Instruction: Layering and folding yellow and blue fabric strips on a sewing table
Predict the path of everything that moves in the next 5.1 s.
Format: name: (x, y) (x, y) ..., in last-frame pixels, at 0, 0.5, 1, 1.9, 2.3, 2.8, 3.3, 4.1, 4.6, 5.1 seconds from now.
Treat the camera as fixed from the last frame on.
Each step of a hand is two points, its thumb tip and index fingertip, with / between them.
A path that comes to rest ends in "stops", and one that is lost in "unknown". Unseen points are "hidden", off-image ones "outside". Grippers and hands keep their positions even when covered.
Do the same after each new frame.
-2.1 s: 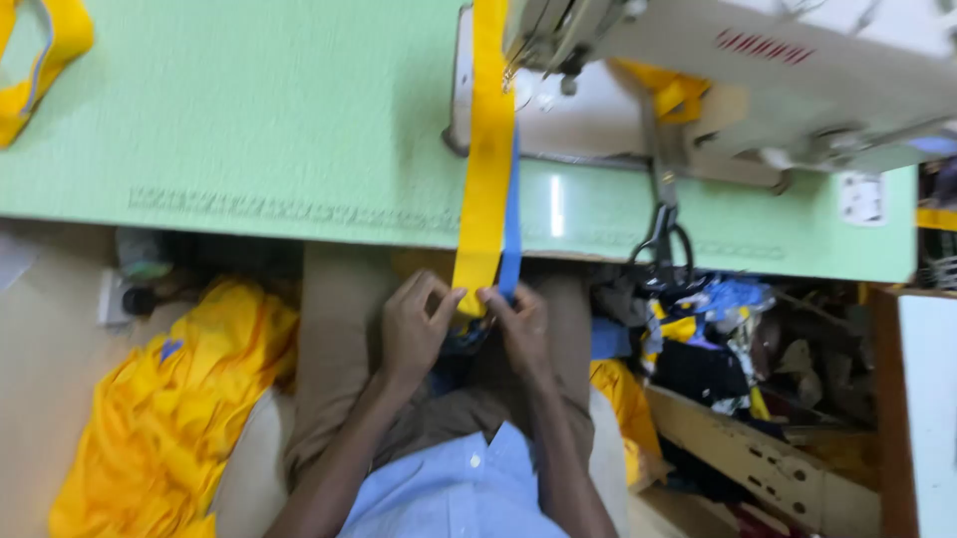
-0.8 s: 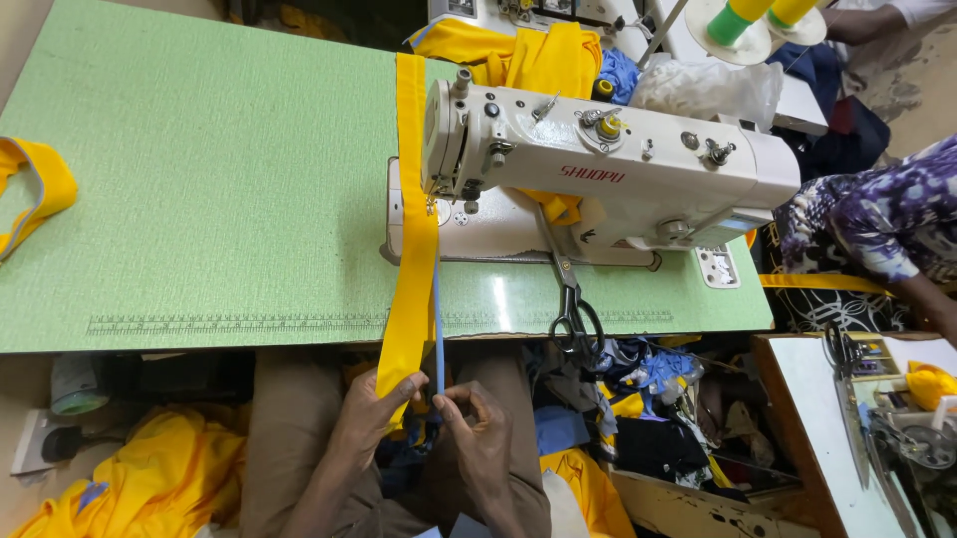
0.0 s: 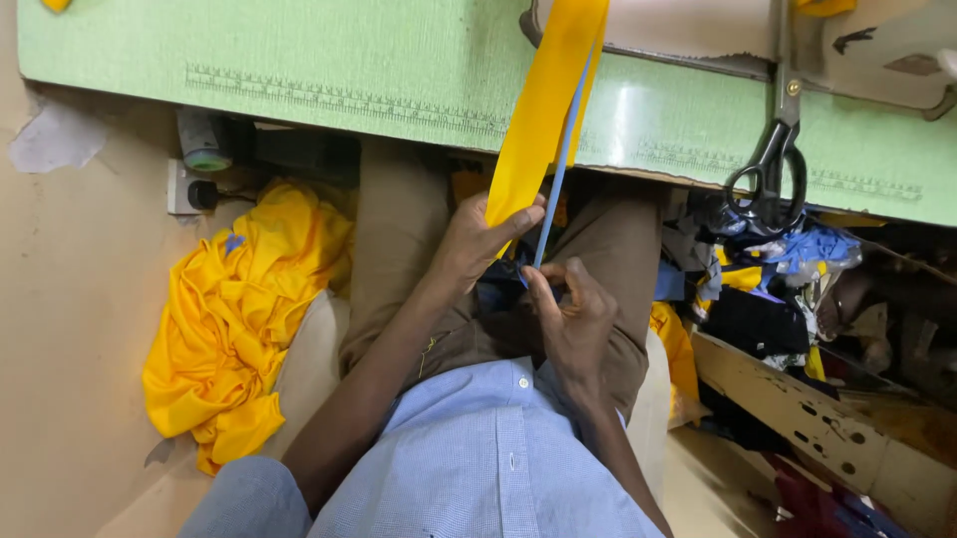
long yellow fabric strip: (550, 97) (547, 115) (550, 114) (561, 117) (562, 114) (560, 121) (564, 119) outside outside (578, 18)
narrow blue fabric strip: (559, 176) (559, 184) (569, 158) hidden hidden hidden hidden hidden (572, 133) (599, 100)
left hand: (547, 208)/(541, 207) (559, 219)/(546, 216) (543, 215)/(529, 227) (551, 200)/(545, 212) (542, 192)/(526, 218) (553, 217)/(525, 228) (579, 148)/(604, 56) (566, 91)/(595, 29) (578, 35)/outside (566, 136)/(582, 73)
right hand: (524, 271)/(537, 272) (534, 269)/(533, 274) (554, 189)/(552, 186) (549, 185)/(557, 173) (548, 208)/(547, 200) (551, 218)/(543, 213) (543, 224)/(541, 226) (563, 124)/(565, 86) (583, 53)/(589, 7) (572, 140)/(602, 114)

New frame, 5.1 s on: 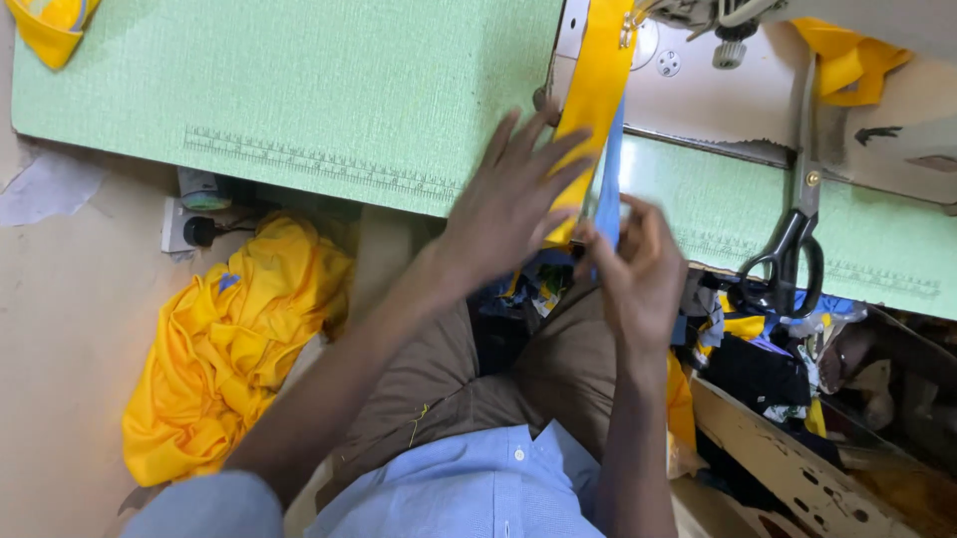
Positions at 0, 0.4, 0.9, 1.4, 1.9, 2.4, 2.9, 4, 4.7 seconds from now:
long yellow fabric strip: (592, 102) (580, 163) (575, 192) (571, 183) (563, 200) (567, 195) (572, 202) (581, 175) (588, 154)
narrow blue fabric strip: (610, 187) (608, 214) (604, 245) (607, 240) (563, 284) (576, 261) hidden hidden (558, 272)
left hand: (574, 215)/(594, 156) (548, 260)/(540, 243) (518, 326)/(516, 332) (546, 269)/(547, 281) (564, 303)/(549, 295) (564, 294)/(538, 300) (564, 288)/(556, 291) (581, 249)/(577, 219) (594, 198)/(618, 116)
right hand: (581, 225)/(612, 198) (561, 253)/(562, 268) (563, 298)/(578, 320) (597, 325)/(597, 320) (539, 346)/(540, 349) (569, 276)/(561, 261) (552, 275)/(557, 268) (545, 296)/(539, 287) (554, 274)/(567, 256)

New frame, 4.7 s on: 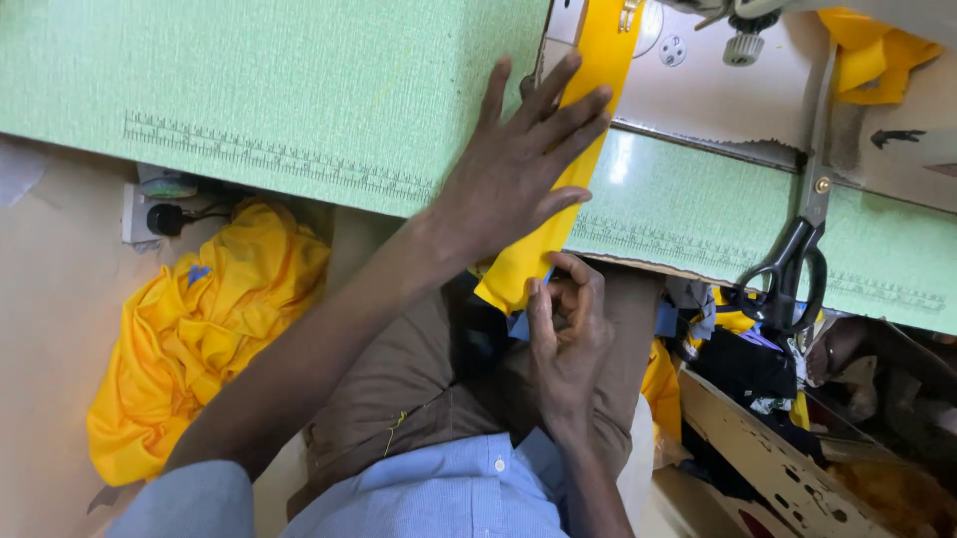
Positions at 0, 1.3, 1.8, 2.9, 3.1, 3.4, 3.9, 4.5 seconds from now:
long yellow fabric strip: (580, 149) (570, 139) (555, 191) (545, 208) (546, 211) (563, 210) stops
narrow blue fabric strip: (544, 279) (588, 226) (590, 239) (582, 278) (583, 253) hidden hidden hidden
left hand: (586, 196)/(615, 107) (540, 239)/(565, 200) (497, 277)/(504, 277) (545, 321)/(535, 322) (532, 310)/(530, 298) (559, 294)/(558, 285) (541, 277)/(533, 286) (529, 300)/(506, 279)
right hand: (539, 282)/(554, 261) (561, 283)/(566, 275) (547, 278)/(544, 279) (563, 302)/(554, 282) (551, 288)/(553, 285) (541, 274)/(546, 271) (542, 262)/(544, 254) (541, 298)/(534, 289)

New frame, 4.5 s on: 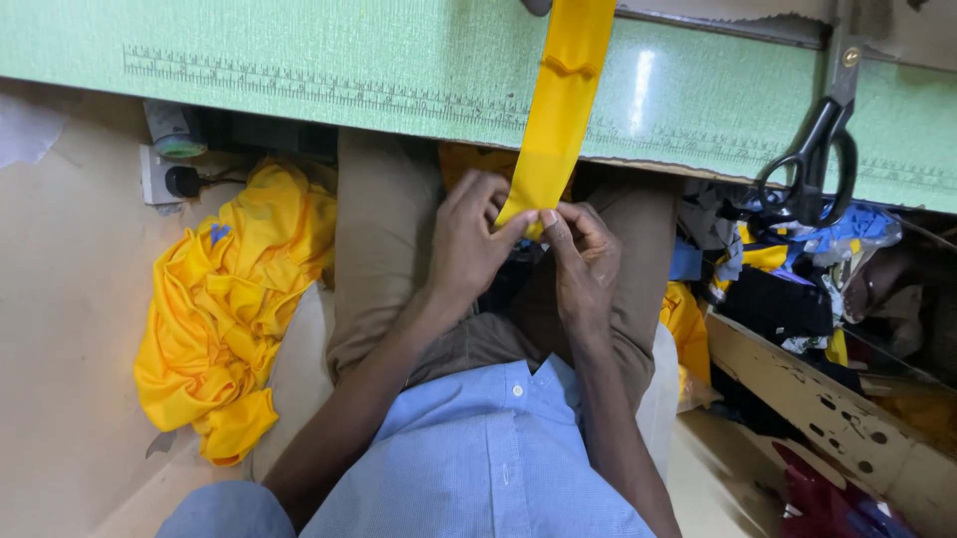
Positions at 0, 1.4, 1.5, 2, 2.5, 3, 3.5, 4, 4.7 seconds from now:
long yellow fabric strip: (561, 108) (569, 14) (568, 13) outside outside (556, 60) (633, 179) (428, 255) (595, 190)
narrow blue fabric strip: hidden hidden hidden (571, 107) (925, 346) (690, 171) stops
left hand: (533, 213)/(509, 194) (579, 29)/outside (586, 3)/outside (573, 56)/outside (533, 190)/(483, 194) (525, 306)/(523, 339) (478, 301)/(492, 300) (195, 466)/(315, 394) (544, 305)/(573, 273)
right hand: (545, 211)/(539, 205) (564, 93)/(570, 47) (570, 77)/(573, 30) (546, 164)/(554, 164) outside/(941, 478) (489, 284)/(513, 241) (619, 311)/(633, 280) (449, 347)/(446, 291) (617, 265)/(618, 233)

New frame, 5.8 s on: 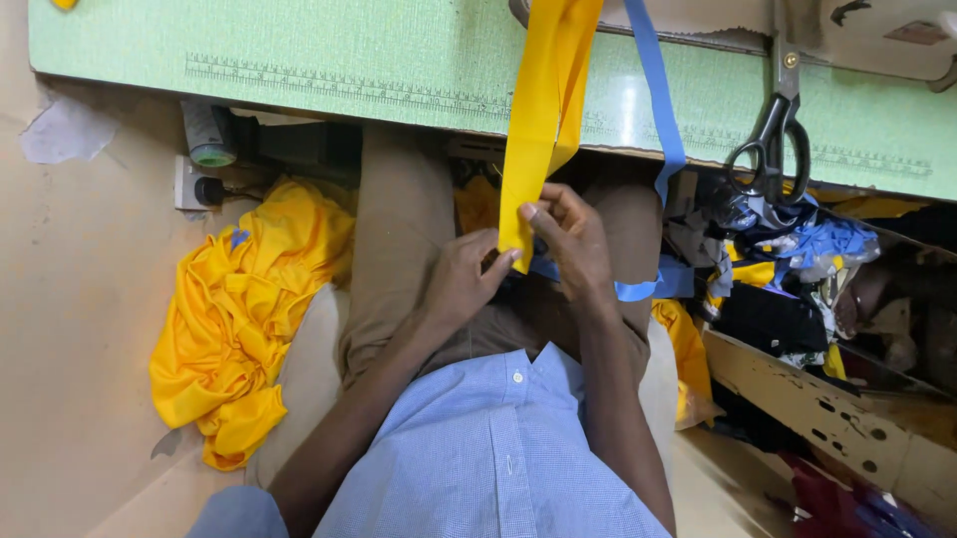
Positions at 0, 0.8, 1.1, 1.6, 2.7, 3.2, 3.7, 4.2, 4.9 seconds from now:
long yellow fabric strip: (538, 127) (551, 124) (560, 121) (546, 116) (546, 85) (516, 111) (525, 104) (553, 87) (543, 95)
narrow blue fabric strip: (671, 142) (671, 142) (671, 142) (671, 142) (667, 144) (524, 164) (542, 136) (524, 228) (512, 211)
left hand: (512, 249)/(507, 256) (497, 196)/(504, 199) (520, 174)/(508, 159) (518, 202)/(522, 210) (537, 193)/(549, 207) (531, 199)/(521, 219) (526, 212)/(504, 228) (544, 182)/(529, 194) (533, 170)/(515, 195)
right hand: (530, 204)/(535, 183) (567, 251)/(537, 256) (549, 236)/(541, 221) (518, 245)/(529, 213) (638, 176)/(645, 175) (471, 318)/(479, 311) (530, 182)/(530, 187) (529, 193)/(533, 191) (522, 189)/(526, 185)

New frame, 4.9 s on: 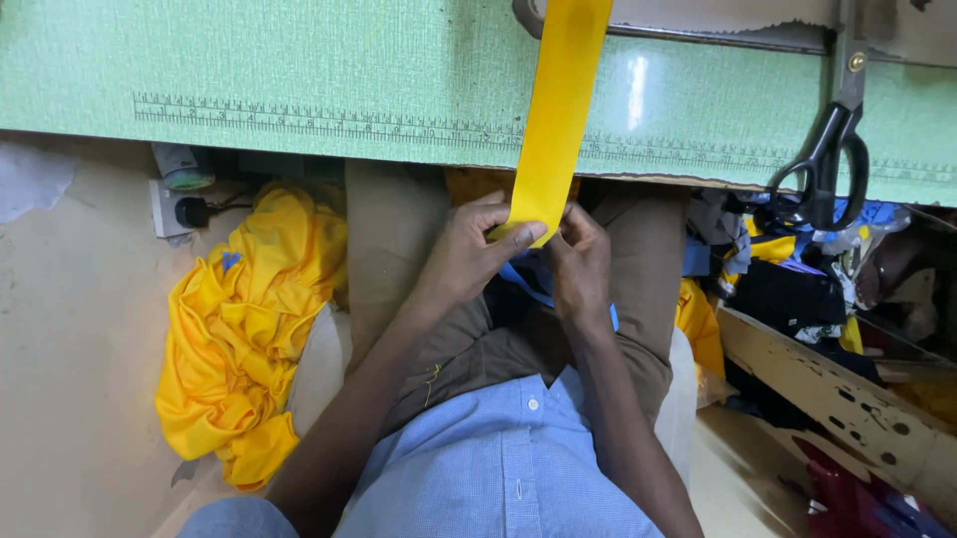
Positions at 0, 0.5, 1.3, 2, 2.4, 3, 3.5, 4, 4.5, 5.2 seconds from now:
long yellow fabric strip: (556, 120) (557, 117) (554, 132) (568, 62) (572, 32) (585, 13) (588, 3) (573, 56) (570, 86) (585, 6)
narrow blue fabric strip: (526, 281) (530, 284) (533, 313) (535, 329) (540, 330) (539, 330) (542, 333) (533, 306) (565, 279) (544, 245)
left hand: (549, 223)/(528, 246) (536, 213)/(513, 249) (543, 230)/(508, 271) (539, 247)/(513, 268) (531, 247)/(526, 252) (557, 181)/(566, 124) (581, 171)/(596, 97) (580, 164)/(589, 98) (582, 109)/(598, 11) (574, 87)/(596, 32)
right hand: (534, 220)/(537, 214) (530, 221)/(529, 212) (539, 253)/(532, 241) (542, 260)/(530, 251) (541, 259)/(527, 255) (542, 256)/(532, 254) (544, 259)/(529, 256) (542, 259)/(558, 246) (537, 264)/(548, 252) (565, 168)/(576, 122)

